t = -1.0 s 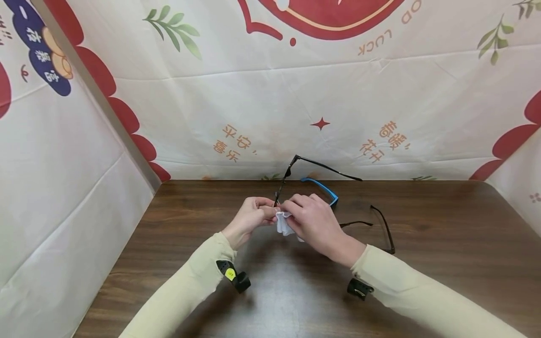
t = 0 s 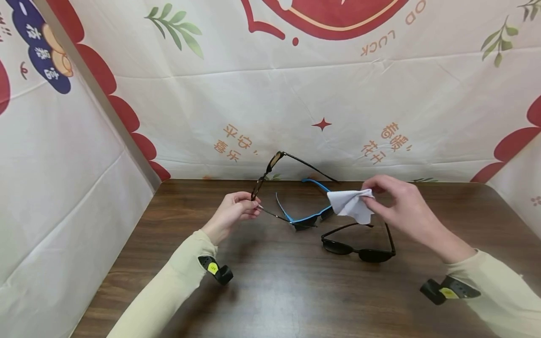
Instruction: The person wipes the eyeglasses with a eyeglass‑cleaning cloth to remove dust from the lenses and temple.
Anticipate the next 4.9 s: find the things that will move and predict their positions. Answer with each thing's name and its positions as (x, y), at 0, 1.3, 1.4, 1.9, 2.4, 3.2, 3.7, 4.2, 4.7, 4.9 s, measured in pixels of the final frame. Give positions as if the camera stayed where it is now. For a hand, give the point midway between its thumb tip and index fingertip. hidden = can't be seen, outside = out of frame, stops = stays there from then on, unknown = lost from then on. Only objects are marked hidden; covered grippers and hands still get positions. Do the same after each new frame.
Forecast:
dark-framed sunglasses with amber lenses: (268, 174) (291, 193) (293, 194) (299, 199) (282, 189) (279, 187) (291, 196) (300, 206) (287, 196) (277, 190)
white cleaning cloth: (353, 205) (338, 210) (337, 208) (336, 201) (349, 224) (336, 232) (331, 221) (330, 218) (335, 236) (336, 237)
black sunglasses with dark lenses: (357, 252) (357, 252) (357, 252) (357, 252) (357, 252) (357, 252) (357, 252) (357, 252) (360, 261) (361, 264)
left hand: (268, 203) (277, 213) (279, 215) (283, 220) (270, 210) (267, 210) (276, 218) (283, 226) (271, 217) (263, 212)
right hand: (372, 197) (350, 196) (348, 193) (348, 190) (353, 211) (347, 218) (344, 208) (342, 205) (349, 221) (353, 224)

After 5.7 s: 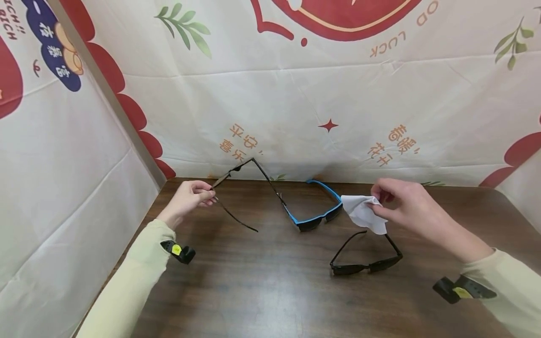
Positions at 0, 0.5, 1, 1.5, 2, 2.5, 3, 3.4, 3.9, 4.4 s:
dark-framed sunglasses with amber lenses: (232, 171) (221, 167) (248, 203) (252, 226) stops
white cleaning cloth: (365, 212) (368, 213) (373, 216) (378, 216) (379, 219) (379, 221) (381, 222) (378, 223) (378, 222) (368, 213)
blue-framed sunglasses: (322, 217) (322, 217) (322, 217) (322, 217) (322, 217) (322, 217) (322, 217) (322, 218) (328, 208) (333, 197)
left hand: (222, 192) (209, 190) (226, 211) (233, 229) (245, 229) (285, 224) (303, 226) (307, 229) (314, 219) (321, 217)
right hand: (382, 205) (384, 205) (389, 208) (394, 208) (396, 211) (396, 213) (398, 213) (394, 213) (395, 213) (380, 202)

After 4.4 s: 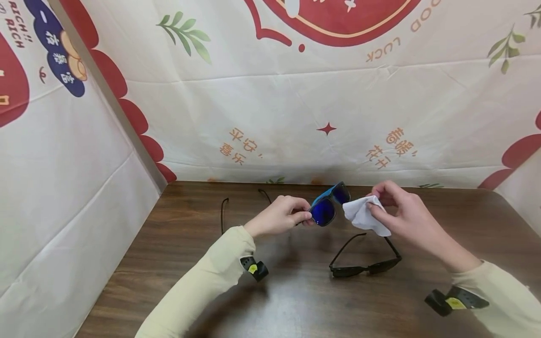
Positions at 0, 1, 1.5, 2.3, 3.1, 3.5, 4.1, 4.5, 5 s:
white cleaning cloth: (366, 214) (332, 209) (325, 214) (341, 215) (341, 215) (333, 232) (327, 223) (347, 226) (363, 217)
blue-framed sunglasses: (330, 198) (326, 190) (325, 193) (331, 197) (332, 200) (329, 202) (330, 204) (328, 208) (335, 213)
left hand: (320, 218) (320, 212) (319, 215) (323, 219) (326, 223) (322, 223) (323, 227) (318, 232) (322, 236)
right hand: (378, 203) (337, 213) (328, 214) (338, 205) (339, 207) (331, 222) (327, 221) (345, 212) (363, 197)

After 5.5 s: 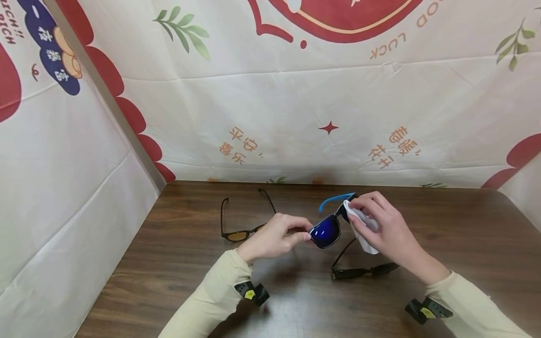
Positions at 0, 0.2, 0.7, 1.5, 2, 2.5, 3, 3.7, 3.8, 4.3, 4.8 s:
white cleaning cloth: (361, 226) (364, 224) (358, 232) (361, 235) (352, 229) (362, 226) (369, 229) (365, 211) (359, 211) (365, 232) (363, 244)
blue-framed sunglasses: (336, 216) (335, 218) (334, 218) (330, 221) (334, 222) (339, 224) (338, 223) (337, 218) (337, 218) (330, 208) (329, 193)
left hand: (321, 237) (319, 241) (319, 240) (316, 244) (318, 242) (322, 246) (320, 244) (321, 241) (322, 241) (318, 233) (309, 205)
right hand: (356, 212) (362, 209) (355, 217) (362, 213) (352, 221) (362, 215) (368, 212) (368, 207) (363, 207) (367, 215) (367, 228)

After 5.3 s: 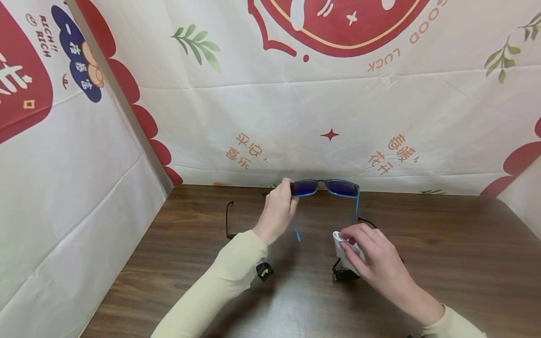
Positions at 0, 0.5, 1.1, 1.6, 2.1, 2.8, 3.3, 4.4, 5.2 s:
white cleaning cloth: (346, 251) (333, 242) (322, 214) (311, 207) (320, 207) (313, 210) (318, 210) (317, 223) (328, 211)
blue-framed sunglasses: (321, 185) (315, 185) (321, 196) (326, 196) (331, 200) (328, 200) (326, 201) (328, 206) (323, 204)
left hand: (304, 189) (303, 204) (318, 224) (326, 224) (328, 231) (327, 232) (328, 237) (325, 241) (321, 239)
right hand: (350, 240) (338, 235) (330, 209) (321, 210) (331, 212) (327, 212) (324, 213) (325, 223) (337, 210)

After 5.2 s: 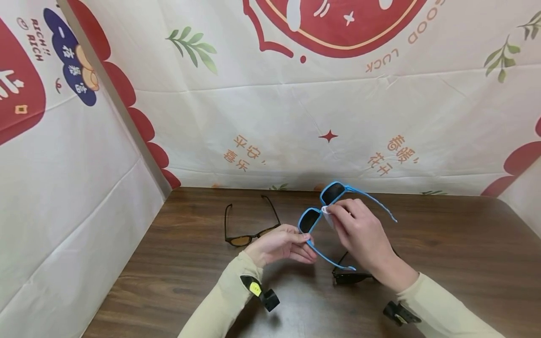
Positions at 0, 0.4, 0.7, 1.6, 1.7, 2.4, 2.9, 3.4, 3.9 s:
white cleaning cloth: (327, 214) (334, 201) (334, 221) (350, 207) (351, 205) (348, 213) (352, 215) (350, 222) (354, 223)
blue-framed sunglasses: (322, 207) (326, 212) (325, 211) (331, 213) (332, 214) (332, 215) (334, 216) (334, 218) (323, 217)
left hand: (320, 242) (322, 244) (323, 244) (327, 245) (328, 246) (330, 248) (331, 250) (334, 254) (321, 251)
right hand: (336, 213) (348, 201) (343, 204) (359, 198) (361, 195) (357, 199) (361, 202) (355, 205) (371, 205)

